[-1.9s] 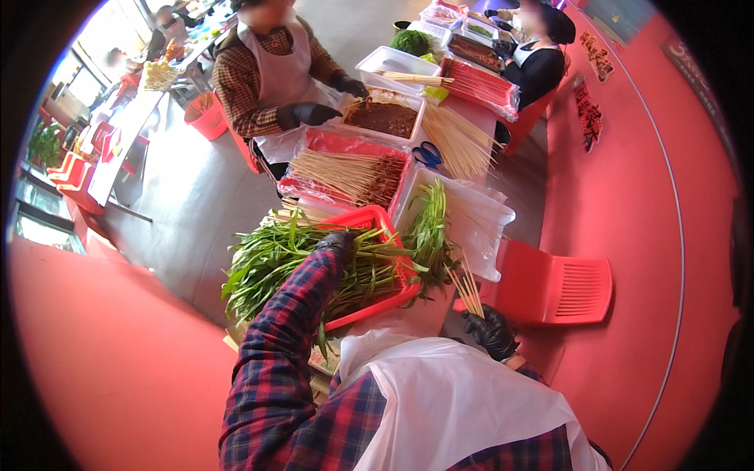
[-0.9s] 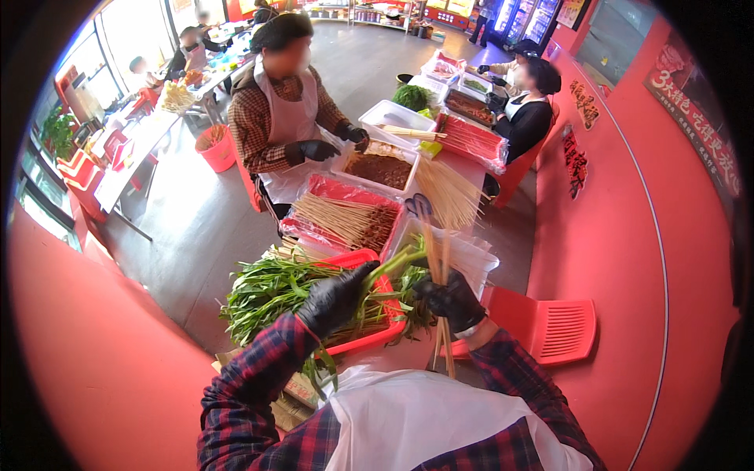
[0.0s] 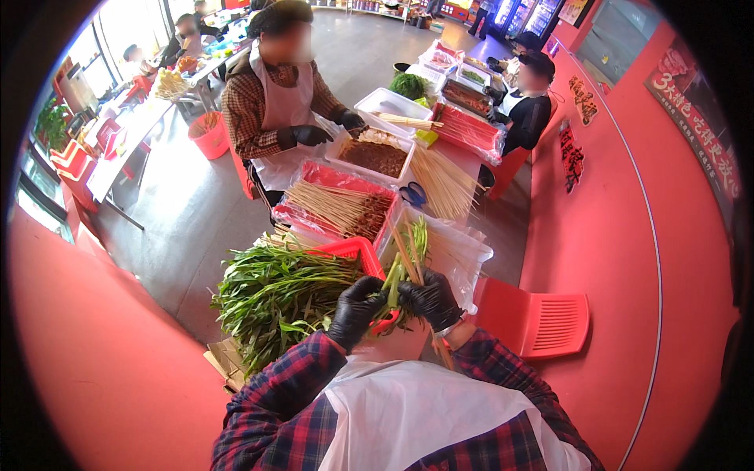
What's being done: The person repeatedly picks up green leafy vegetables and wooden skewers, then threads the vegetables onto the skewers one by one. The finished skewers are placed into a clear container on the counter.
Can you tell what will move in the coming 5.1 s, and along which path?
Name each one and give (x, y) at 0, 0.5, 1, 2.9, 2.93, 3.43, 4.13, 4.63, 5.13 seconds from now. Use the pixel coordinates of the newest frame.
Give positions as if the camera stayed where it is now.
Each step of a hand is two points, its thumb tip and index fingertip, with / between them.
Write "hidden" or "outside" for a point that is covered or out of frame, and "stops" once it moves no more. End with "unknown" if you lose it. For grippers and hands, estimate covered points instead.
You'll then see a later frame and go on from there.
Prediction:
bunch of wooden skewers: (421, 286) (427, 282) (421, 281) (431, 303) stops
handful of leafy green stalks: (384, 303) (384, 302) (376, 305) (356, 297) stops
left hand: (385, 295)/(387, 289) (386, 308)/(391, 291) (380, 301)/(388, 294) (357, 283)/(361, 273) (357, 283)/(361, 273) (356, 286)/(360, 278) (350, 281)/(356, 271) (354, 282)/(359, 273) (357, 283)/(361, 277)
right hand: (398, 285)/(398, 278) (408, 280)/(407, 280) (411, 281)/(404, 279) (430, 320)/(424, 311) stops

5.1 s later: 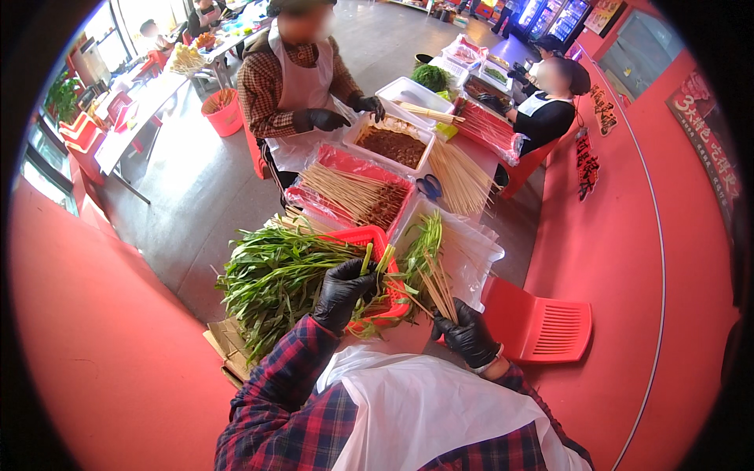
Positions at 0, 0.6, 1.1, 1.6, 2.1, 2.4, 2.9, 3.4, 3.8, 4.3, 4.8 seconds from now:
bunch of wooden skewers: (444, 301) (444, 303) (446, 301) (447, 303) (447, 304) (447, 305) (447, 306) (444, 303) (439, 302) (488, 301) (539, 357)
handful of leafy green stalks: (371, 288) (374, 289) (380, 292) (377, 296) (380, 296) (381, 296) (382, 297) (389, 287) (395, 290) (415, 307) (447, 248)
left hand: (373, 275)/(377, 268) (374, 277)/(379, 271) (378, 281)/(388, 276) (381, 291)/(390, 280) (379, 283)/(385, 277) (380, 285)/(384, 275) (383, 287)/(385, 277) (387, 282)/(396, 282) (396, 292)/(401, 296) (386, 333)/(390, 329) (447, 243)/(448, 245)
right hand: (441, 318)/(436, 313) (439, 318)/(436, 313) (441, 318)/(437, 311) (443, 318)/(440, 314) (441, 321)/(439, 317) (442, 321)/(439, 318) (442, 320)/(441, 318) (438, 321)/(434, 313) (433, 318)/(432, 314) (478, 304)/(476, 302) (533, 353)/(531, 353)

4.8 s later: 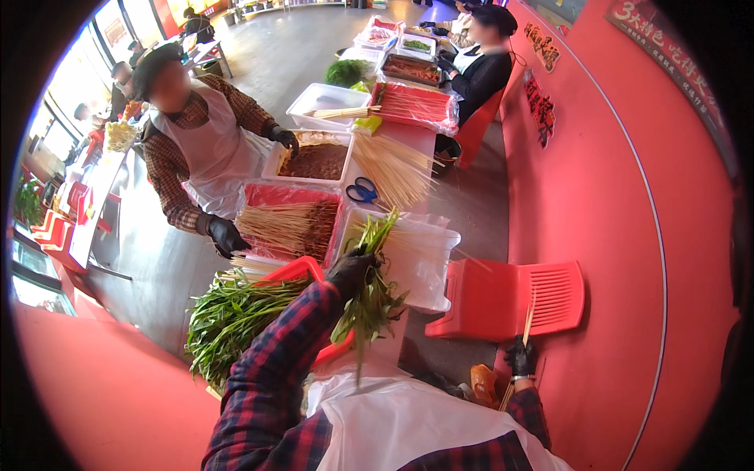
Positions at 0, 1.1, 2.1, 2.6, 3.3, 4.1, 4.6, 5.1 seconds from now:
bunch of wooden skewers: (524, 341) (457, 329) (388, 319) (317, 308) (357, 316) (362, 320) (312, 315) (318, 306)
handful of leafy green stalks: (366, 268) (331, 282) stops
handful of leafy green stalks: hidden hidden (258, 306) (273, 337) (280, 312) (255, 313) (286, 333) (289, 334)
left hand: (374, 257)/(377, 258) (281, 306)/(283, 300) (266, 303)/(272, 302) (277, 337)/(285, 328) (287, 310)/(287, 307) (268, 316)/(272, 306) (299, 340)/(308, 341) (301, 330)/(309, 316)
right hand: (517, 339)/(515, 339) (452, 343)/(453, 342) (370, 332)/(370, 326) (295, 310)/(291, 300) (338, 319)/(338, 317) (343, 329)/(338, 323) (288, 321)/(288, 311) (297, 314)/(298, 311)

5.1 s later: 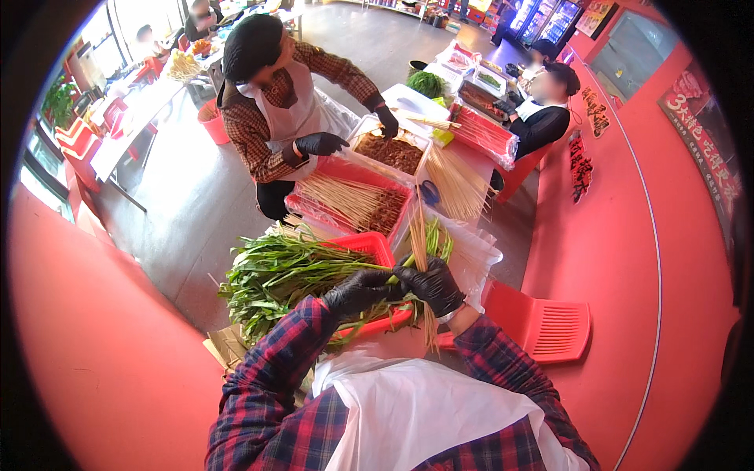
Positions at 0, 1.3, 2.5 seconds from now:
bunch of wooden skewers: (422, 268) (444, 279) (441, 301)
handful of leafy green stalks: (379, 291) (364, 287) (357, 298)
left hand: (393, 290)/(402, 278) (374, 276)/(381, 278) (378, 277)/(382, 275)
right hand: (399, 271)/(399, 270) (432, 273)/(418, 279) (430, 309)/(426, 302)

